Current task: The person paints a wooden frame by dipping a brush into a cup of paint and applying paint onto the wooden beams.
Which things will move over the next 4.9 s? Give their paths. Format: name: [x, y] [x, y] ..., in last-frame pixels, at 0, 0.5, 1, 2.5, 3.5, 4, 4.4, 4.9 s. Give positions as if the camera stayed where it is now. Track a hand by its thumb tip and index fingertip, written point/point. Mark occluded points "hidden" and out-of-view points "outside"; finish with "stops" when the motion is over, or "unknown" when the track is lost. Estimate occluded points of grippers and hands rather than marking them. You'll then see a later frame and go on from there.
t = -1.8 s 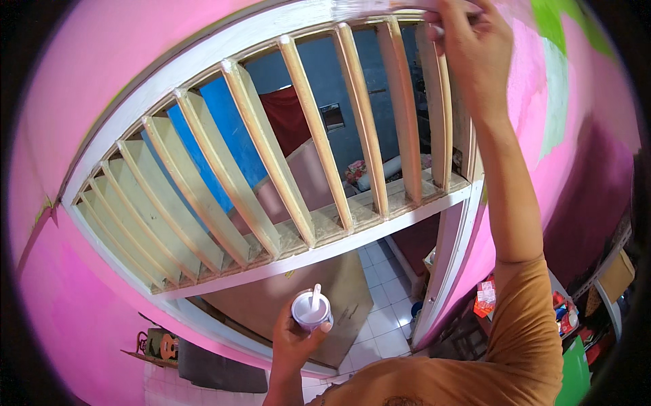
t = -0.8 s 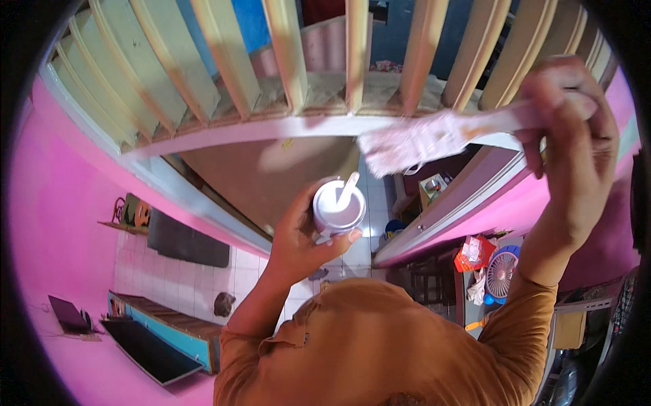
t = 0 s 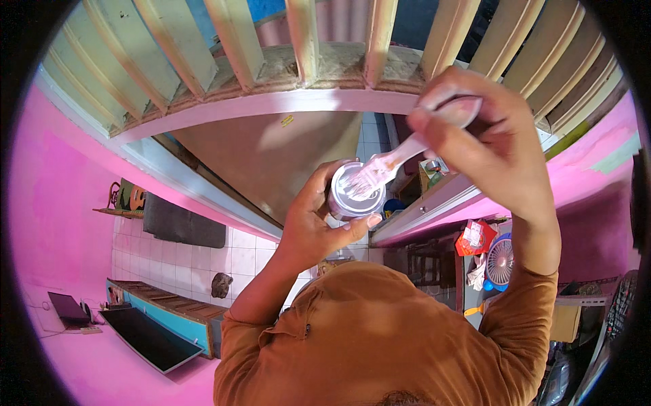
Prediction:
small paint can with stirring stick: [356, 193] [398, 142] [458, 60] hidden [432, 60] [410, 113] [398, 146] [401, 164]
paint-covered brush: [407, 149] [485, 94] [565, 36] hidden hidden hidden hidden hidden
left hand: [375, 220]/[352, 163] [424, 185]/[392, 98] [501, 90]/[458, 33] unknown
right hand: [420, 122]/[425, 122] [550, 57]/[529, 62] unknown

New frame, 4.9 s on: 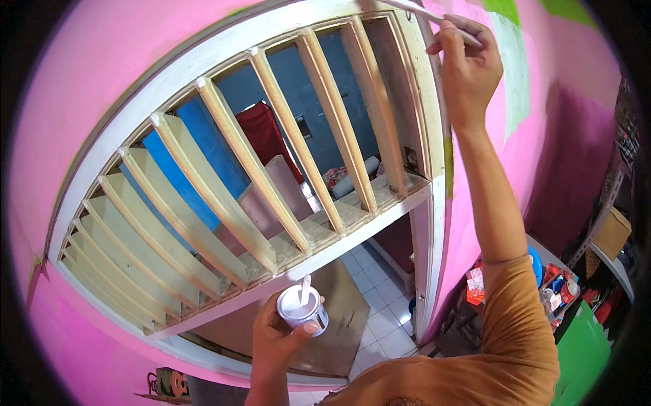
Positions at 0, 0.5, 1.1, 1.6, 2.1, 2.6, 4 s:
small paint can with stirring stick: [302, 310] [307, 314] [309, 314] [309, 321] [306, 327] [311, 326] [312, 330]
paint-covered brush: [425, 14] [439, 14] [433, 11] [322, 38] [370, 25] [375, 14] [420, 7]
left hand: [318, 323]/[302, 288] [325, 328]/[308, 295] [325, 328]/[310, 298] [321, 333]/[311, 304] [318, 340]/[303, 310] [327, 340]/[310, 309] [327, 343]/[311, 312]
right hand: [438, 27]/[439, 20] [451, 20]/[454, 17] [453, 13]/[455, 14] [361, 40]/[361, 27] [402, 37]/[404, 24] [414, 17]/[413, 10] outside

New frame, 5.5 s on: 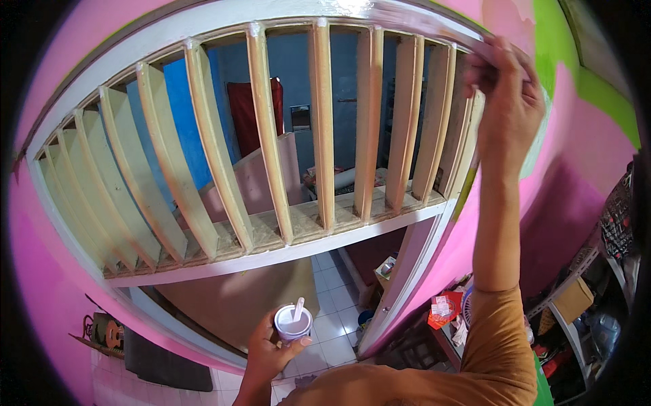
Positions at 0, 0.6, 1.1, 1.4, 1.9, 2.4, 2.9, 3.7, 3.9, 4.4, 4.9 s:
small paint can with stirring stick: [294, 324] [292, 326] [304, 321] [305, 320] [310, 322] [284, 336] [257, 360] [234, 373] [235, 373] [238, 372] [243, 369]
paint-covered brush: [448, 32] [466, 33] [458, 36] [521, 66] [519, 63] [178, 32] hidden [37, 143] [35, 139] [50, 129] [46, 132]
left hand: [311, 340]/[291, 309] [309, 343]/[286, 309] [320, 337]/[300, 301] [321, 337]/[301, 302] [325, 337]/[305, 304] [304, 350]/[278, 323] [277, 369]/[246, 345] [253, 379]/[224, 361] [254, 380]/[225, 360] [257, 379]/[228, 358] [262, 377]/[233, 355]
right hand: [507, 47]/[489, 39] [503, 42]/[491, 41] [515, 47]/[499, 49] [546, 70]/[537, 74] [550, 79]/[538, 73] outside unknown

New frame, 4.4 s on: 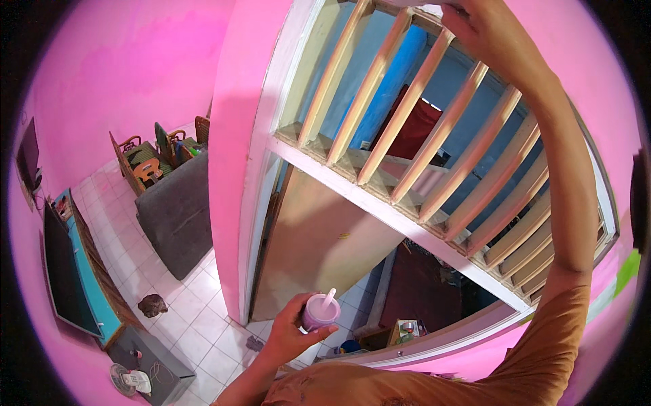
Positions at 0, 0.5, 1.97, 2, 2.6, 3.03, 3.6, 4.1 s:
paint-covered brush: [432, 8] [459, 17] [430, 18] [427, 20] [438, 33] [387, 103] [423, 76] [398, 10]
right hand: [447, 6]/outside [478, 25]/[467, 15] [450, 51]/[435, 25] [447, 57]/[433, 30] [461, 53]/[455, 35] [405, 124]/[397, 102] [427, 105]/[422, 82] [410, 13]/[417, 5]

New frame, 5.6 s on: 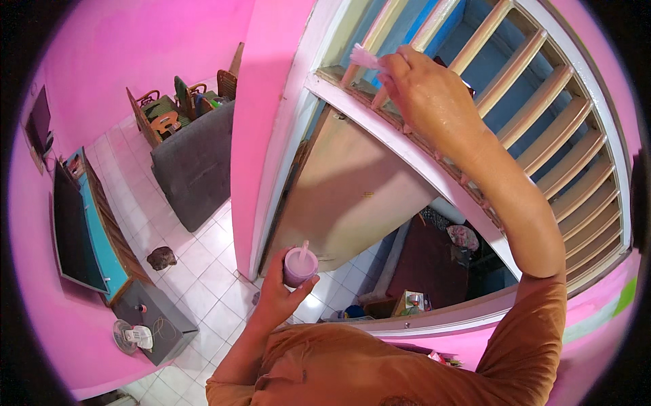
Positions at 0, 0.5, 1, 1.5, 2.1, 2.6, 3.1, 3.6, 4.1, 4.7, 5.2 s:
small paint can with stirring stick: [300, 267] [302, 270] [306, 268] [305, 265] [305, 266] [305, 268] [305, 269] [296, 267] [304, 263] [321, 269] [318, 267]
paint-covered brush: [377, 64] [389, 57] outside outside [438, 6] [414, 23] [407, 12] [407, 139] [389, 236] [378, 255] [373, 244]
left hand: [316, 282]/[295, 248] [315, 283]/[295, 250] [319, 282]/[299, 249] [319, 279]/[301, 245] [319, 281]/[301, 248] [320, 285]/[300, 250] [320, 286]/[301, 251] [310, 284]/[287, 247] [319, 278]/[297, 243] [337, 286]/[318, 248] [333, 285]/[314, 246]
right hand: [397, 69]/[399, 59] [397, 79]/[401, 65] outside [455, 2]/outside [445, 18]/[448, 10] [421, 41]/[427, 34] [414, 12]/[420, 6] [431, 170]/[432, 144] [422, 238]/[421, 229] [393, 250]/[390, 241] [393, 238]/[387, 228]

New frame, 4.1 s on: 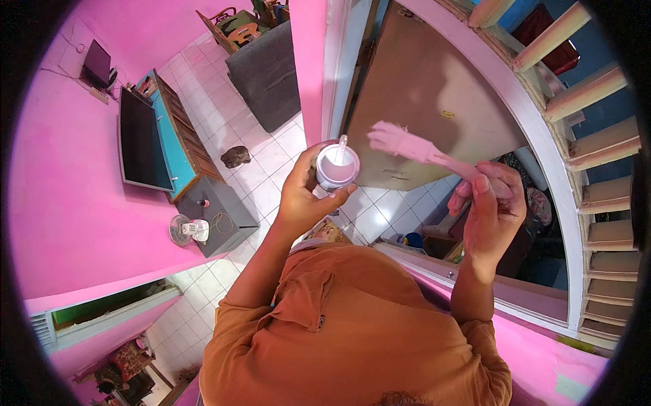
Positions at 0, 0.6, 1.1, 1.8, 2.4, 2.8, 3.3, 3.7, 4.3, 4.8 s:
small paint can with stirring stick: [337, 168] [354, 179] [350, 176] [367, 109] outside outside outside outside [318, 7] [314, 51]
paint-covered brush: [435, 157] [412, 177] [410, 161] [457, 96] outside hidden hidden hidden hidden hidden
left hand: [350, 189]/[332, 144] [369, 204]/[355, 154] [364, 201]/[350, 150] [384, 139]/[364, 76] outside outside outside outside [339, 12]/outside [334, 64]/[314, 30]
right hand: [477, 175]/[479, 162] [434, 176]/[432, 163] [438, 161]/[434, 145] [521, 102]/[505, 99] unknown

